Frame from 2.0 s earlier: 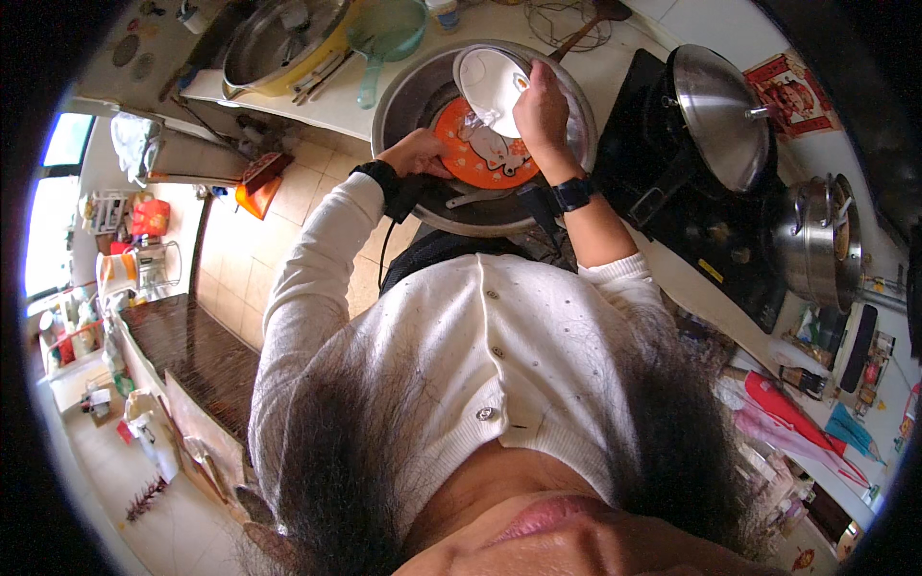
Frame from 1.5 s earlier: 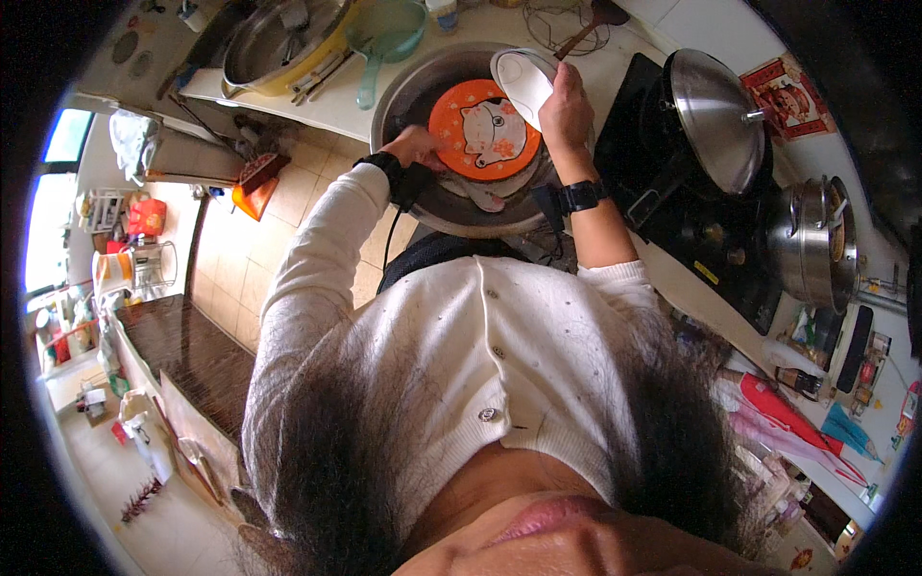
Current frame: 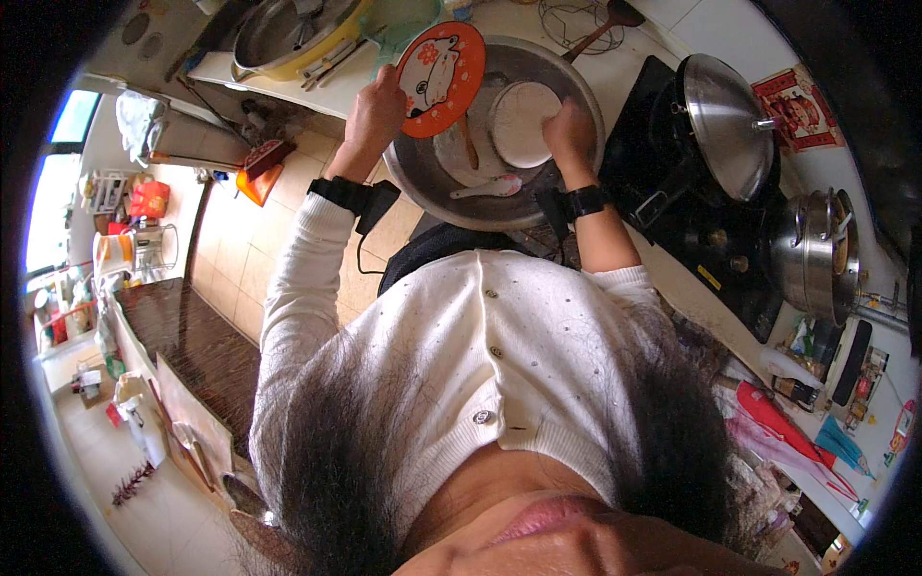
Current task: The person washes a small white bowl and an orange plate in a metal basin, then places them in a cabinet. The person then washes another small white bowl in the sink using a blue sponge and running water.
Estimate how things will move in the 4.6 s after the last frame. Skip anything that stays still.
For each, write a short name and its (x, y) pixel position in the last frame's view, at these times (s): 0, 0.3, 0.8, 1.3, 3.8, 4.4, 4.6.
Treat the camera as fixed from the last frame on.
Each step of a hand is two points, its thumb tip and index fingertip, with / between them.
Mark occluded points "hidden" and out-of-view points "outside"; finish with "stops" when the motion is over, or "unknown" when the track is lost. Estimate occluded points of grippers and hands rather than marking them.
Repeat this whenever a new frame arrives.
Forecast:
orange plate with cartoon cow: (436, 78) (450, 75) (496, 69) (518, 64) (532, 51) stops
small white bowl with flower pattern: (524, 124) (498, 134) (505, 137) (505, 137) (512, 135) (498, 131) (511, 135)
left hand: (400, 89)/(393, 79) (400, 86)/(397, 71) (431, 74)/(434, 58) (473, 154)/(498, 130) (473, 164)/(490, 153) (496, 163)/(509, 147) (497, 182)/(530, 154)
right hand: (551, 118)/(562, 108) (524, 136)/(526, 135) (525, 74)/(528, 66) (572, 70)/(578, 69) (594, 73)/(598, 86) (594, 73)/(597, 94) (594, 72)/(595, 87)

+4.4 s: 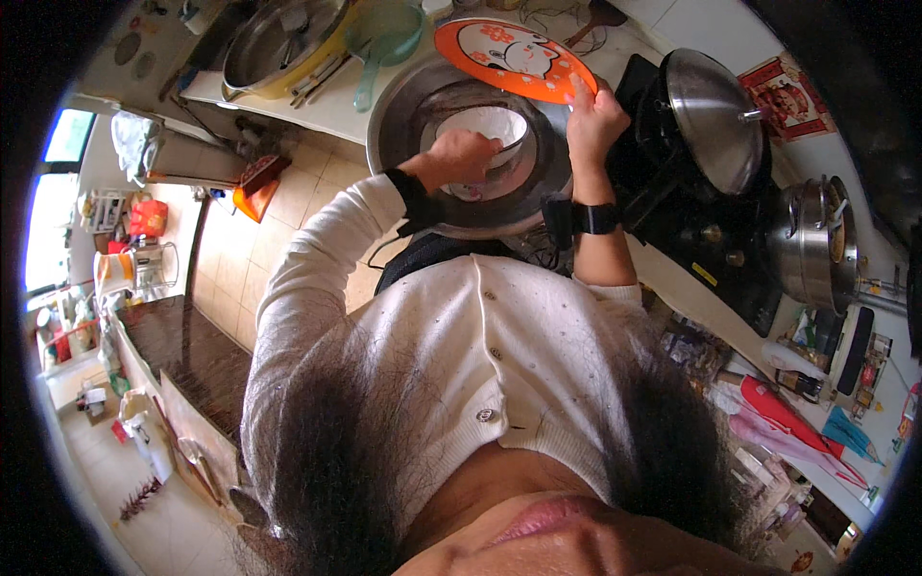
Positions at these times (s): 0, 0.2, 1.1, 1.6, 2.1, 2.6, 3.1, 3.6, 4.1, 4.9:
orange plate with cartoon cow: (514, 59) (505, 59) (496, 62) (489, 62) (487, 78) (490, 87) (492, 103) (505, 89) (436, 139) (436, 139)
left hand: (484, 171)/(496, 155) (486, 190)/(518, 161) (465, 175)/(497, 156) (453, 183)/(466, 175) (460, 189)/(471, 183) (465, 189)/(472, 181) (465, 188)/(478, 183) (467, 190)/(482, 184) (468, 194)/(483, 186) (464, 195)/(463, 184)
right hand: (575, 75)/(579, 97) (575, 75)/(577, 90) (570, 76)/(575, 77) (565, 74)/(572, 74) (562, 74)/(571, 89) (566, 77)/(570, 79) (551, 92)/(559, 104) (546, 101)/(547, 106) (514, 134)/(524, 146) (508, 135)/(514, 139)

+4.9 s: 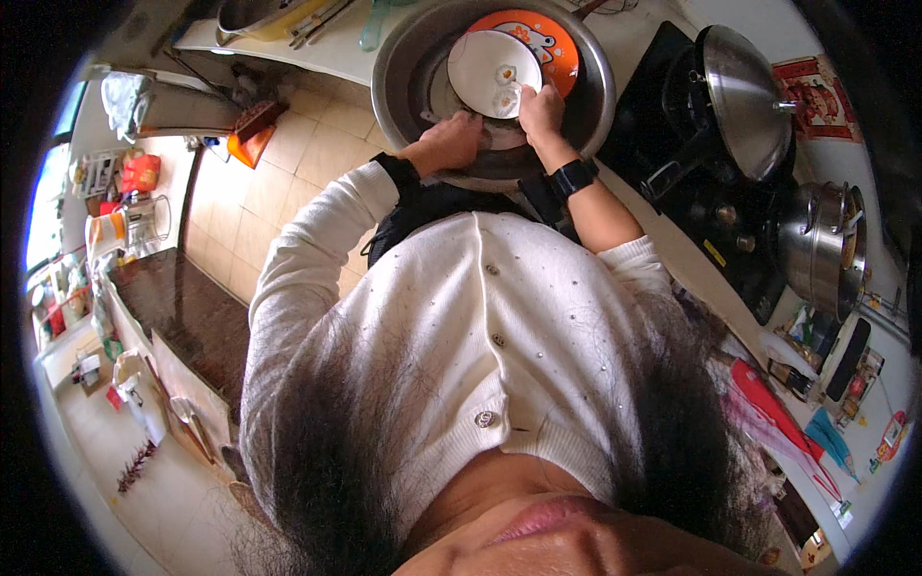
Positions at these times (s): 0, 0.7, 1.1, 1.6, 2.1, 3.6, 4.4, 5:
small white bowl with flower pattern: (494, 73) (513, 40) (514, 36) (513, 34) (508, 34) (511, 34) (503, 34) (502, 35)
left hand: (473, 143)/(472, 132) (500, 98)/(502, 95) (497, 68)/(505, 55) (502, 69)/(505, 46) (500, 67)/(506, 47) (494, 75)/(489, 85) (480, 71)/(492, 65) (485, 71)/(498, 61)
right hand: (525, 85)/(531, 90) (545, 64)/(553, 60) (544, 67)/(562, 52) (542, 68)/(562, 54) (538, 64)/(560, 49) (547, 65)/(556, 49) (534, 66)/(549, 44) (538, 68)/(556, 47)

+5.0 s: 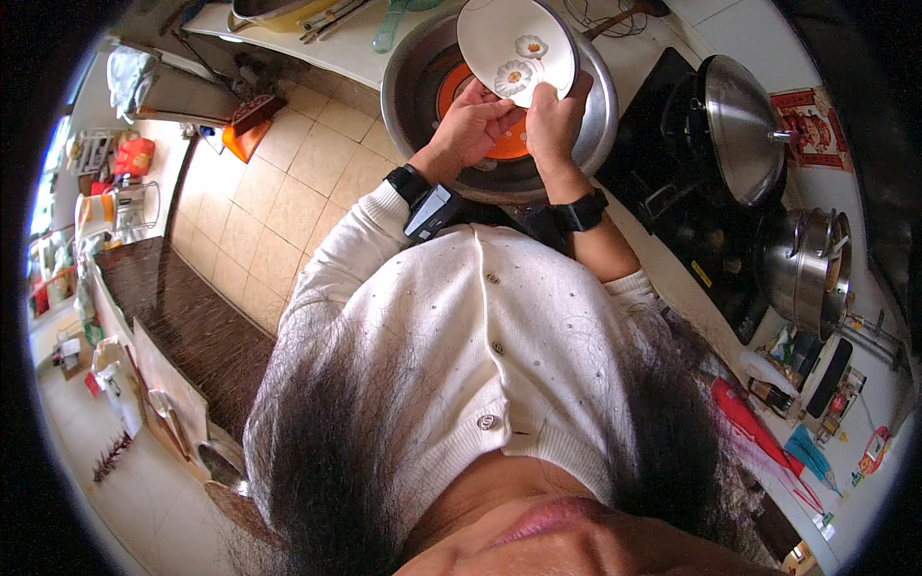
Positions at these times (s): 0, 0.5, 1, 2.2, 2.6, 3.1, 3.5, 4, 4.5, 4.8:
orange plate with cartoon cow: (490, 118) (490, 118) (490, 118) (490, 118) (490, 118) (499, 100) (513, 94) (466, 51) (455, 67) (451, 74)
small white bowl with flower pattern: (516, 50) (517, 50) (517, 49) (522, 50) (514, 52) (574, 62) (577, 64) (539, 75) (522, 86) (529, 90)
small plain white bowl: hidden hidden hidden hidden hidden hidden (606, 55) (567, 60) hidden hidden
left hand: (496, 84)/(509, 75) (496, 87)/(509, 74) (480, 70)/(504, 72) (485, 71)/(504, 76) (490, 76)/(506, 75) (462, 82)/(449, 80) (471, 88)/(468, 90) (427, 52)/(429, 38) (416, 64)/(416, 51) (416, 72)/(412, 65)
right hand: (548, 85)/(566, 67) (548, 83)/(566, 66) (546, 85)/(564, 69) (553, 85)/(568, 69) (551, 86)/(567, 69) (598, 86)/(616, 70) (604, 82)/(622, 68) (558, 85)/(571, 74) (539, 116)/(524, 89) (538, 119)/(526, 91)

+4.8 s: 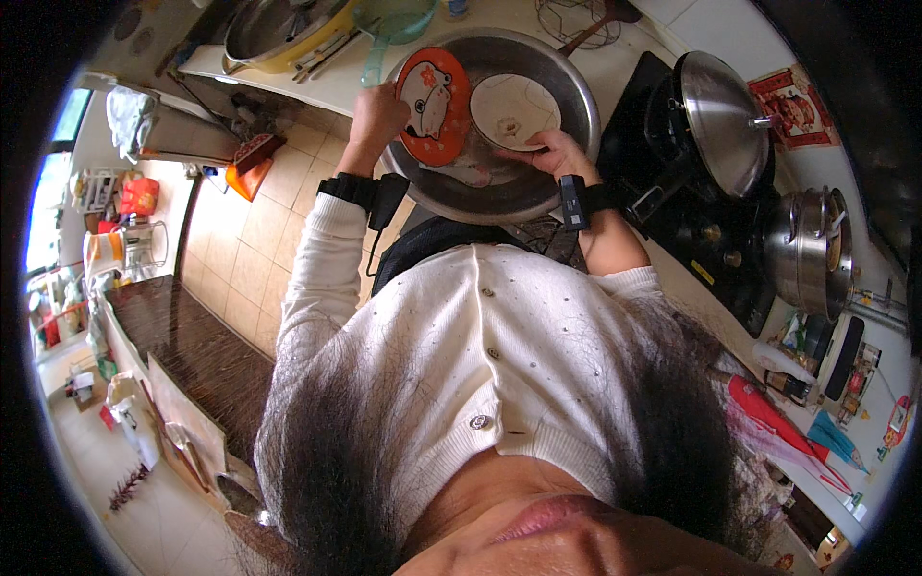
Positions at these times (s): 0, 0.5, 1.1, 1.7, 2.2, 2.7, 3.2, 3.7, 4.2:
orange plate with cartoon cow: (432, 105) (458, 127) (489, 139) stops
small white bowl with flower pattern: (514, 111) (505, 96) (486, 90) (504, 90) (505, 99) (507, 101) (457, 84) (436, 91) (430, 90)
small plain white bowl: hidden hidden hidden hidden hidden (544, 86) (539, 96) (498, 103) (495, 99)
left hand: (405, 104)/(400, 97) (436, 132)/(426, 114) (499, 148)/(516, 115) (497, 146)/(515, 123) (494, 151)/(518, 129) (486, 102)/(476, 93) (424, 81)/(429, 53) (418, 86)/(417, 60) (437, 99)/(447, 69)
right hand: (525, 138)/(511, 112) (527, 123)/(521, 106) (511, 95)/(507, 100) (514, 103)/(510, 98) (530, 110)/(537, 97) (544, 100)/(555, 80) (557, 90)/(577, 92) (526, 103)/(531, 101) (522, 101)/(513, 106)

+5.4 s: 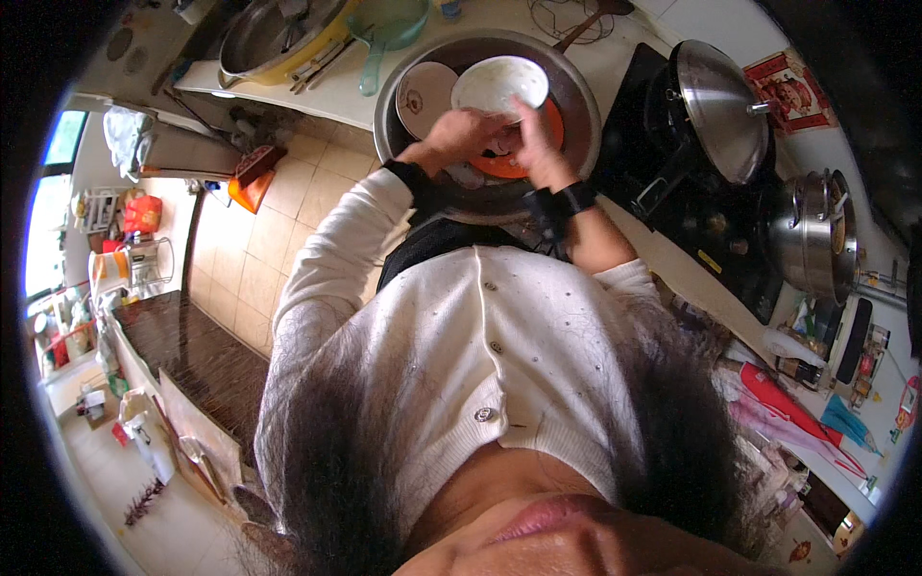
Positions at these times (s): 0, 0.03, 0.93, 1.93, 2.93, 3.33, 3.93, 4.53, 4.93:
orange plate with cartoon cow: (507, 151) (507, 151) (507, 151) (503, 135) (434, 78) (426, 90) (440, 107) (480, 119) (456, 98)
small white bowl with flower pattern: (426, 101) (426, 101) (428, 87) (526, 98) (502, 127) (511, 111) (515, 111) (537, 96) (544, 89)
small plain white bowl: (500, 88) (496, 91) (513, 97) (558, 76) hidden hidden hidden hidden hidden
left hand: (497, 143)/(516, 120) (497, 143)/(515, 121) (408, 90)/(407, 64) (471, 130)/(453, 125) (409, 77)/(404, 65) (394, 91)/(391, 81) (404, 101)/(396, 90) (457, 129)/(448, 136) (441, 99)/(437, 92)
right hand: (515, 97)/(505, 97) (510, 101)/(504, 99) (531, 100)/(545, 87) (557, 102)/(563, 95) (528, 124)/(541, 108) (544, 124)/(530, 125) (544, 113)/(542, 99) (567, 91)/(577, 76) (577, 90)/(586, 68)

